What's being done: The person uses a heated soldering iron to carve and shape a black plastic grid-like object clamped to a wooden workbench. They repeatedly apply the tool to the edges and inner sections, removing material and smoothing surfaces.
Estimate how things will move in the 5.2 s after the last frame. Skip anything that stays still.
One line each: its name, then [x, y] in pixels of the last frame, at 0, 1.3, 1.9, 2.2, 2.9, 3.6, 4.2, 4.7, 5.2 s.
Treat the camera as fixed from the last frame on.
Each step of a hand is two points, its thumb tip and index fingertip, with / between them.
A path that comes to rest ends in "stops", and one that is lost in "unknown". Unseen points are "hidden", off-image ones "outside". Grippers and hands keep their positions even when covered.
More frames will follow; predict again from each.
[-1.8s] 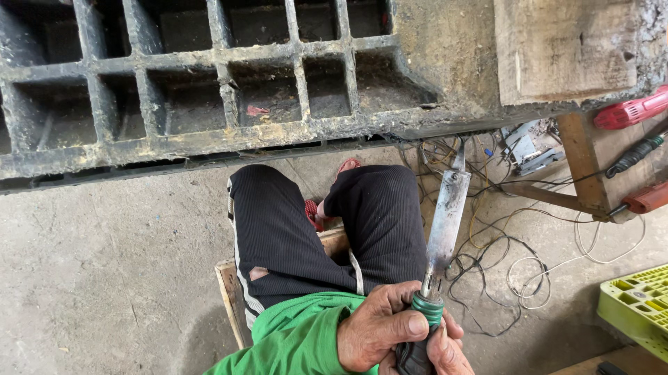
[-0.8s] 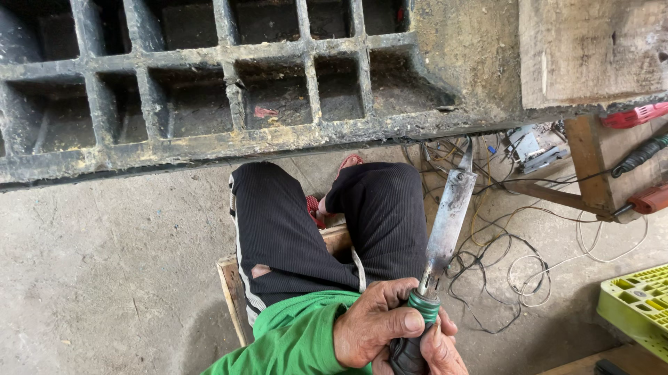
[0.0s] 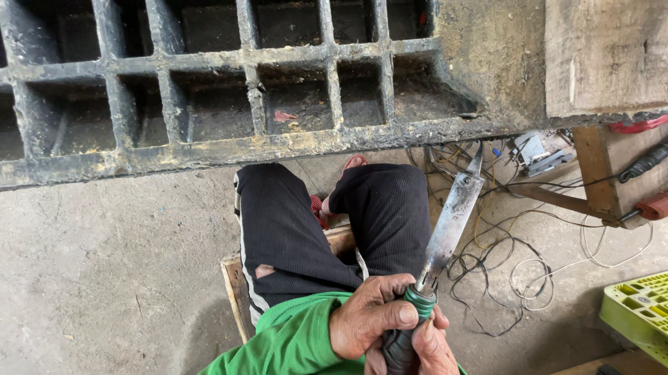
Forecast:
soldering iron with green taped handle and silvery barrel: [435, 262] [432, 255] [417, 253] [420, 250] [429, 246] [420, 242] [413, 241] [415, 240] [424, 249]
left hand: [411, 313]/[430, 312] [427, 293]/[442, 300] [405, 288]/[420, 289] [396, 283]/[405, 276] [406, 282]/[416, 289] [404, 278]/[418, 275] [396, 277]/[408, 280] [401, 277]/[413, 275] [417, 292]/[425, 289]
right hand: [421, 311]/[408, 297] [429, 303]/[394, 284] [404, 302]/[384, 280] [409, 302]/[383, 283] [419, 287]/[382, 276] [418, 282]/[376, 283] [406, 282]/[369, 271] [413, 279]/[376, 269] [421, 289]/[386, 290]

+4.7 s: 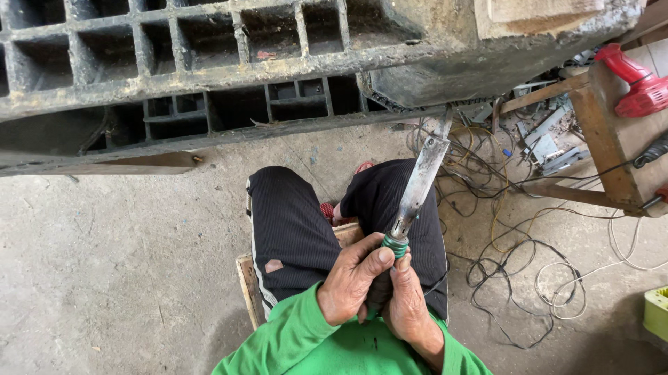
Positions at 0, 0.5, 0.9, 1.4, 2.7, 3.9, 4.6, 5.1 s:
soldering iron with green taped handle and silvery barrel: [404, 219] [415, 228] [413, 225] [423, 240] [420, 242] [403, 244] [420, 242] [420, 240]
left hand: [387, 250]/[404, 253] [406, 266]/[418, 266] [406, 265]/[419, 265] [419, 281]/[427, 281] [405, 285]/[410, 290] [389, 286]/[397, 286] [413, 281]/[426, 281] [413, 279]/[422, 283]
right hand: [408, 260]/[372, 256] [419, 272]/[385, 277] [419, 268]/[390, 267] [440, 286]/[406, 274] [432, 295]/[398, 280] [412, 295]/[374, 276] [435, 290]/[392, 287] [434, 287]/[394, 292]

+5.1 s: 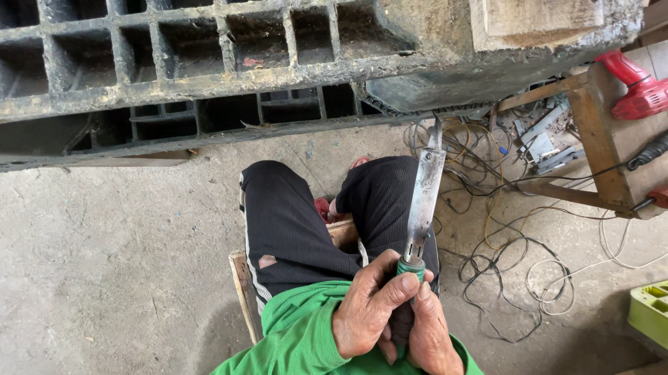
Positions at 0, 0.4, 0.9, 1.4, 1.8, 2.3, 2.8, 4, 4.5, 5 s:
soldering iron with green taped handle and silvery barrel: [416, 237] [406, 240] [394, 237] [387, 235] [386, 234] [387, 233] [388, 233] [411, 236] [406, 228] [396, 221]
left hand: [409, 278]/[418, 281] [395, 281]/[402, 284] [369, 272]/[383, 276] [365, 270]/[376, 272] [364, 270]/[375, 272] [365, 269]/[375, 273] [363, 266]/[371, 271] [405, 275]/[412, 275] [406, 265]/[412, 265] [388, 252]/[401, 250]
right hand: [429, 285]/[389, 289] [417, 288]/[378, 280] [402, 291]/[366, 276] [394, 290]/[356, 275] [391, 286]/[356, 276] [390, 284]/[352, 277] [393, 287]/[356, 274] [420, 278]/[384, 277] [415, 268]/[382, 270] [397, 261]/[369, 267]

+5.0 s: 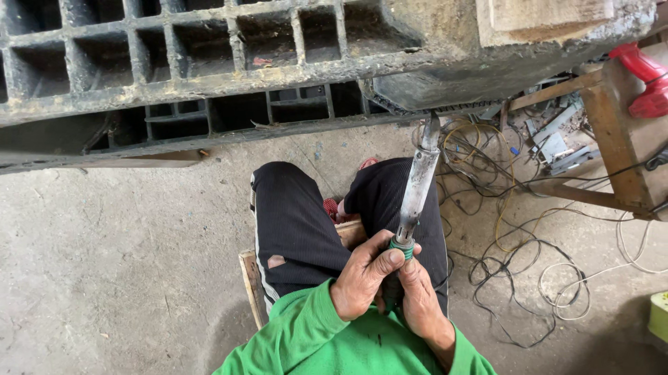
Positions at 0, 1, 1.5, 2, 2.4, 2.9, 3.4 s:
right hand: [409, 262]/[380, 267] [408, 258]/[378, 264] [407, 257]/[378, 260] [407, 258]/[378, 259] [406, 258]/[379, 257] [406, 262]/[378, 258] [407, 277]/[382, 273]

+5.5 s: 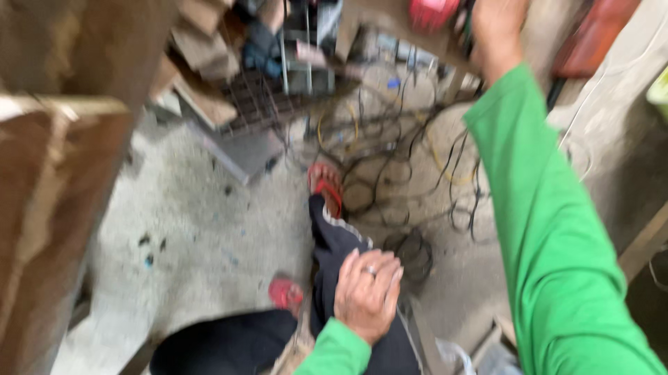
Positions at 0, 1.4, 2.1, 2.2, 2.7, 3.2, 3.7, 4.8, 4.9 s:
soldering iron with green taped handle and dark rusty barrel: [401, 325] [401, 325] [401, 325] outside [592, 103] outside outside outside outside
left hand: [397, 277]/[396, 263] [396, 283]/[392, 274] [396, 259]/[391, 248] [398, 255]/[393, 245] [394, 244]/[390, 237] [405, 260]/[400, 251] [463, 336]/[456, 319] outside outside
right hand: outside [376, 45]/[353, 11] outside [480, 9]/outside [516, 117]/[537, 117] outside [592, 308]/[606, 277] outside outside

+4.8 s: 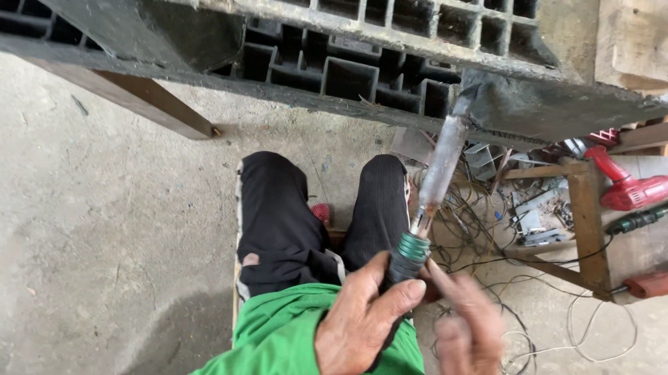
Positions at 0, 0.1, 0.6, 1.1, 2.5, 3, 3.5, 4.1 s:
soldering iron with green taped handle and dark rusty barrel: [423, 219] [413, 209] [419, 176] [421, 151] [399, 124] [394, 132] [389, 136] [396, 139]
left hand: [420, 287]/[418, 279] [411, 277]/[405, 281] [396, 257]/[388, 233] [389, 235]/[369, 245] [360, 200]/[315, 187] [351, 222]/[317, 170] [346, 221]/[315, 176] [361, 223]/[332, 195]
right hand: [448, 313]/[453, 270] [547, 278]/[535, 243] [590, 57]/[566, 40] [598, 53]/[579, 45] [510, 29]/[500, 15] [486, 35]/[506, 38] [508, 36]/[526, 48] [507, 26]/[520, 39]

